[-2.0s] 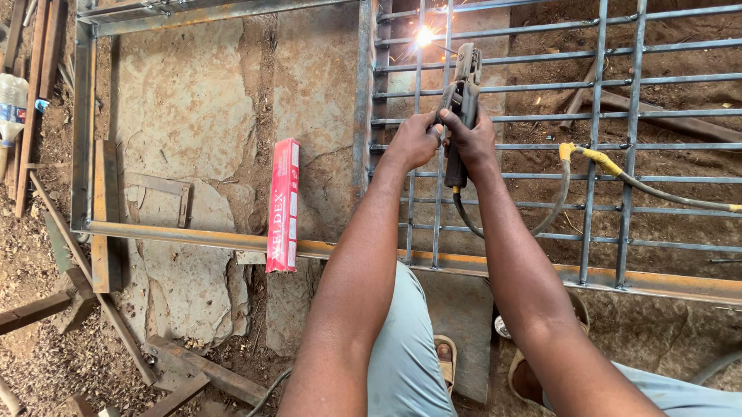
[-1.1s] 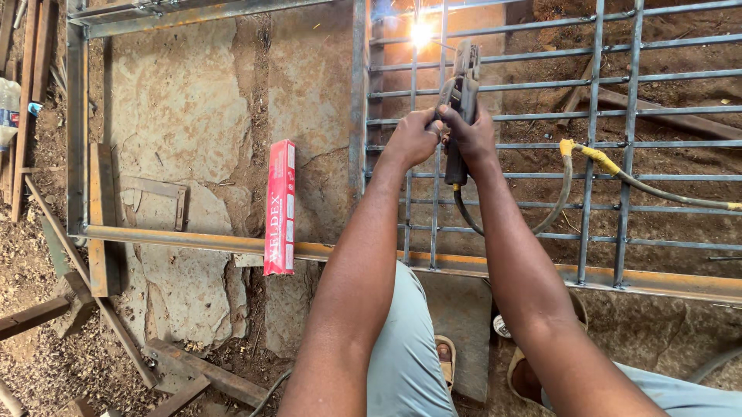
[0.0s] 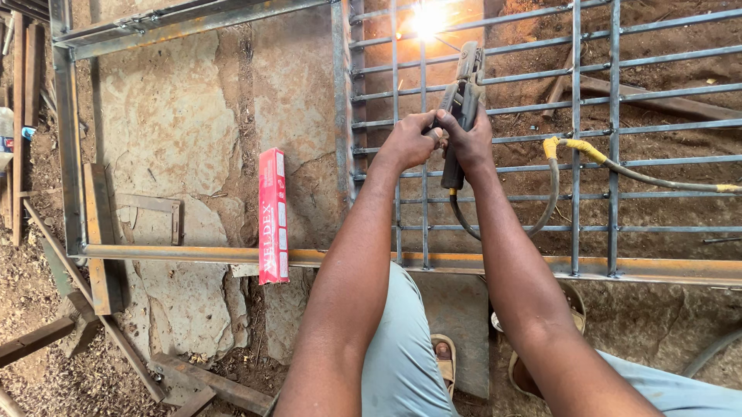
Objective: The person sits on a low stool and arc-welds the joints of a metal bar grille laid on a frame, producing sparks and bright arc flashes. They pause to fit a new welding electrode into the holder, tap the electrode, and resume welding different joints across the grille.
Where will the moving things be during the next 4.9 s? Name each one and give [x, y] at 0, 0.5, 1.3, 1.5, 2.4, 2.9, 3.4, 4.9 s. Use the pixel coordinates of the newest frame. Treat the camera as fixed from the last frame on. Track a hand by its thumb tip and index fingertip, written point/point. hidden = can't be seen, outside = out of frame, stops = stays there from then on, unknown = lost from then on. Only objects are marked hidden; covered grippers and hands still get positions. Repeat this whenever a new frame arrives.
black welding electrode holder with cable: [464, 108] [464, 107] [464, 104] [465, 104] [465, 100] [465, 98] [382, 121] [394, 132]
left hand: [438, 132]/[441, 124] [440, 130]/[438, 111] [438, 130]/[444, 116] [438, 129]/[444, 114] [440, 130]/[444, 116] [442, 132]/[444, 119] [371, 150]/[381, 150] [401, 139]/[405, 148]
right hand: [440, 112]/[455, 103] [437, 112]/[454, 101] [439, 110]/[456, 104] [439, 110]/[458, 96] [439, 107]/[455, 98] [437, 107]/[459, 89] [377, 149]/[400, 94] [385, 160]/[400, 119]

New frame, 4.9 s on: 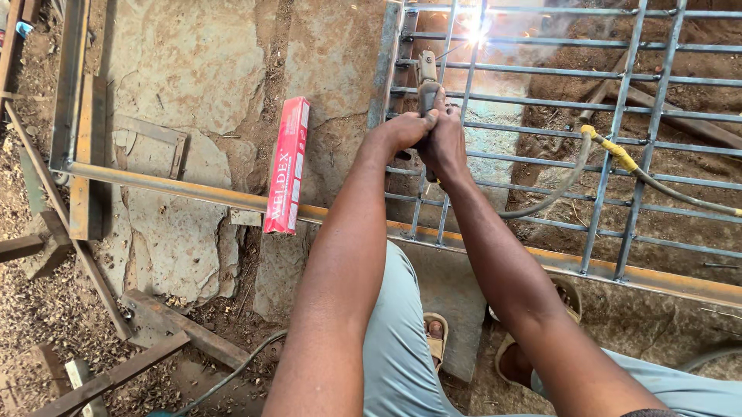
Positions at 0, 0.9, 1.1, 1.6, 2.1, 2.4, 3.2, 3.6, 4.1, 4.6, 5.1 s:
black welding electrode holder with cable: [430, 104] [431, 102] [432, 99] [432, 99] [433, 97] [434, 97] [418, 97] stops
left hand: [436, 112]/[434, 124] [439, 111]/[432, 121] [438, 114]/[432, 120] [441, 109]/[434, 117] [440, 108]/[426, 111] [446, 107]/[440, 116] [440, 106]/[426, 118] [439, 105]/[420, 113] [433, 104]/[419, 114] [434, 109]/[421, 117] [436, 104]/[409, 103]
right hand: [416, 130]/[441, 90] [416, 131]/[447, 83] [418, 130]/[448, 83] [416, 126]/[432, 109] [420, 125]/[432, 115] [417, 124]/[444, 86] [425, 86]/[423, 109] [410, 117]/[423, 97] [413, 119]/[424, 89] [431, 86]/[423, 106] [416, 120]/[432, 84]

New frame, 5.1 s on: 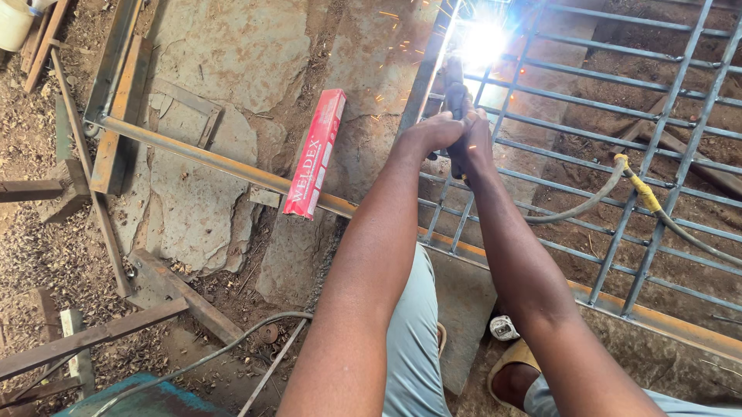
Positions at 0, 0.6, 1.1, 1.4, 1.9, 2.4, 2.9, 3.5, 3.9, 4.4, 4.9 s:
black welding electrode holder with cable: [456, 104] [457, 103] [458, 103] [466, 100] [503, 143] [497, 147] stops
left hand: [470, 116]/[443, 112] [476, 112]/[453, 120] [472, 114]/[452, 118] [449, 91]/[437, 97] [481, 148]/[476, 160] [472, 167]/[471, 167] [472, 170]/[468, 171] [473, 167]/[467, 171] [470, 173]/[465, 170] [475, 166]/[469, 168] [477, 165]/[470, 166]
right hand: [448, 129]/[469, 97] [474, 93]/[458, 108] [448, 113]/[463, 89] [450, 117]/[477, 89] [512, 146]/[500, 145] [479, 150]/[494, 145] [474, 150]/[493, 146] [472, 150]/[495, 140] [473, 147]/[493, 141] [473, 146]/[492, 143] [473, 146]/[485, 146]

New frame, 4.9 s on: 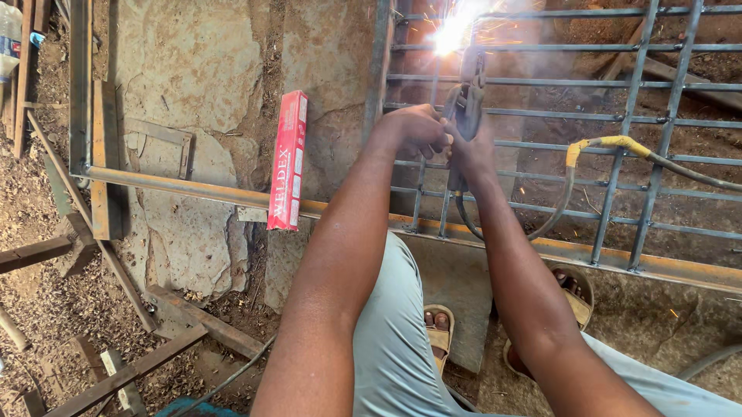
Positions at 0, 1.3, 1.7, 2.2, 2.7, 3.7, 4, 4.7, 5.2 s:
black welding electrode holder with cable: [467, 114] [487, 117] [489, 115] [490, 114] [491, 112] [476, 109] [417, 109] [424, 128] [430, 125]
left hand: [450, 142]/[445, 144] [470, 145]/[460, 147] [470, 144]/[459, 146] [473, 144]/[458, 149] [473, 144]/[462, 138] [453, 132]/[440, 144] [399, 132]/[401, 145] [419, 150]/[417, 165] [426, 150]/[420, 162]
right hand: [443, 123]/[459, 118] [462, 127]/[484, 117] [460, 127]/[481, 119] [462, 125]/[485, 110] [464, 121]/[483, 114] [447, 124]/[500, 93] [408, 139]/[441, 91] [406, 162]/[445, 121] [416, 165]/[448, 123]

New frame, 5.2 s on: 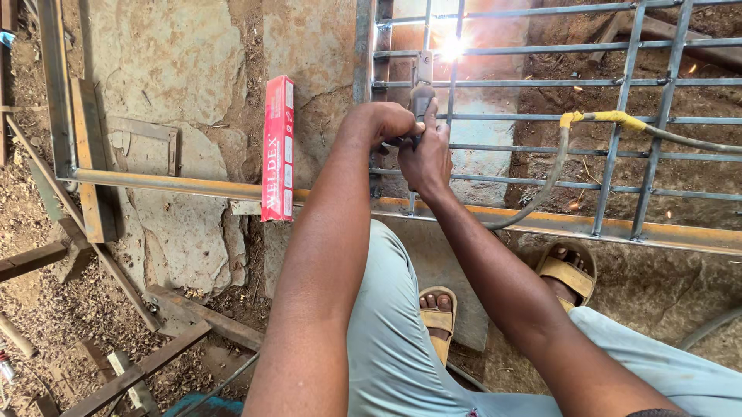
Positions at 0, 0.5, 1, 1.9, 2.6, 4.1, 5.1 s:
black welding electrode holder with cable: [422, 103] [423, 101] [425, 102] [426, 99] [425, 101] [407, 100] [409, 96]
right hand: [410, 146]/[440, 100] [407, 142]/[442, 95] [409, 134]/[426, 109] [412, 133]/[443, 95] [412, 131]/[412, 128] [398, 133]/[424, 93] [397, 124]/[405, 126]

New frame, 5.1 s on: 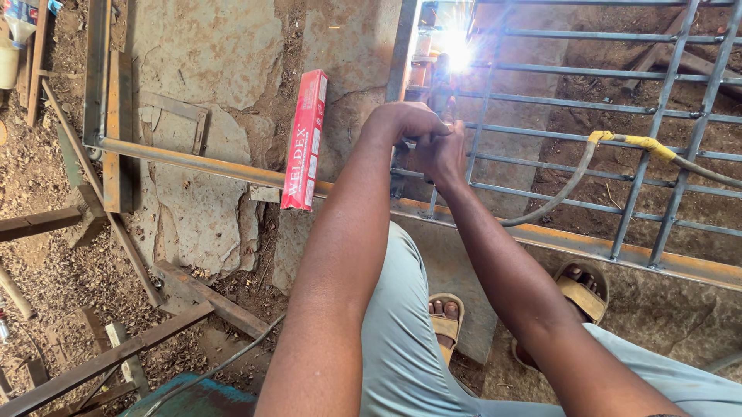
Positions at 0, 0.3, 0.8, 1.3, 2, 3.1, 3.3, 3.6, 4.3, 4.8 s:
black welding electrode holder with cable: [441, 103] [440, 103] [442, 108] [468, 143] [463, 147] [463, 142] [463, 140] [463, 140] [489, 149] [488, 149]
left hand: [448, 130]/[436, 139] [449, 131]/[433, 140] [419, 102]/[407, 104] [448, 151]/[452, 157] [439, 156]/[437, 163] [441, 159]/[434, 162] [438, 162]/[431, 155] [437, 161]/[430, 151] [466, 152]/[466, 165] [459, 150]/[462, 161]
right hand: [425, 129]/[432, 131] [425, 125]/[459, 96] [430, 131]/[451, 103] [461, 151]/[474, 134] [440, 158]/[476, 133] [437, 155]/[469, 128] [431, 155]/[479, 129] [430, 157]/[479, 131] [470, 168]/[493, 150] [467, 166]/[489, 149]

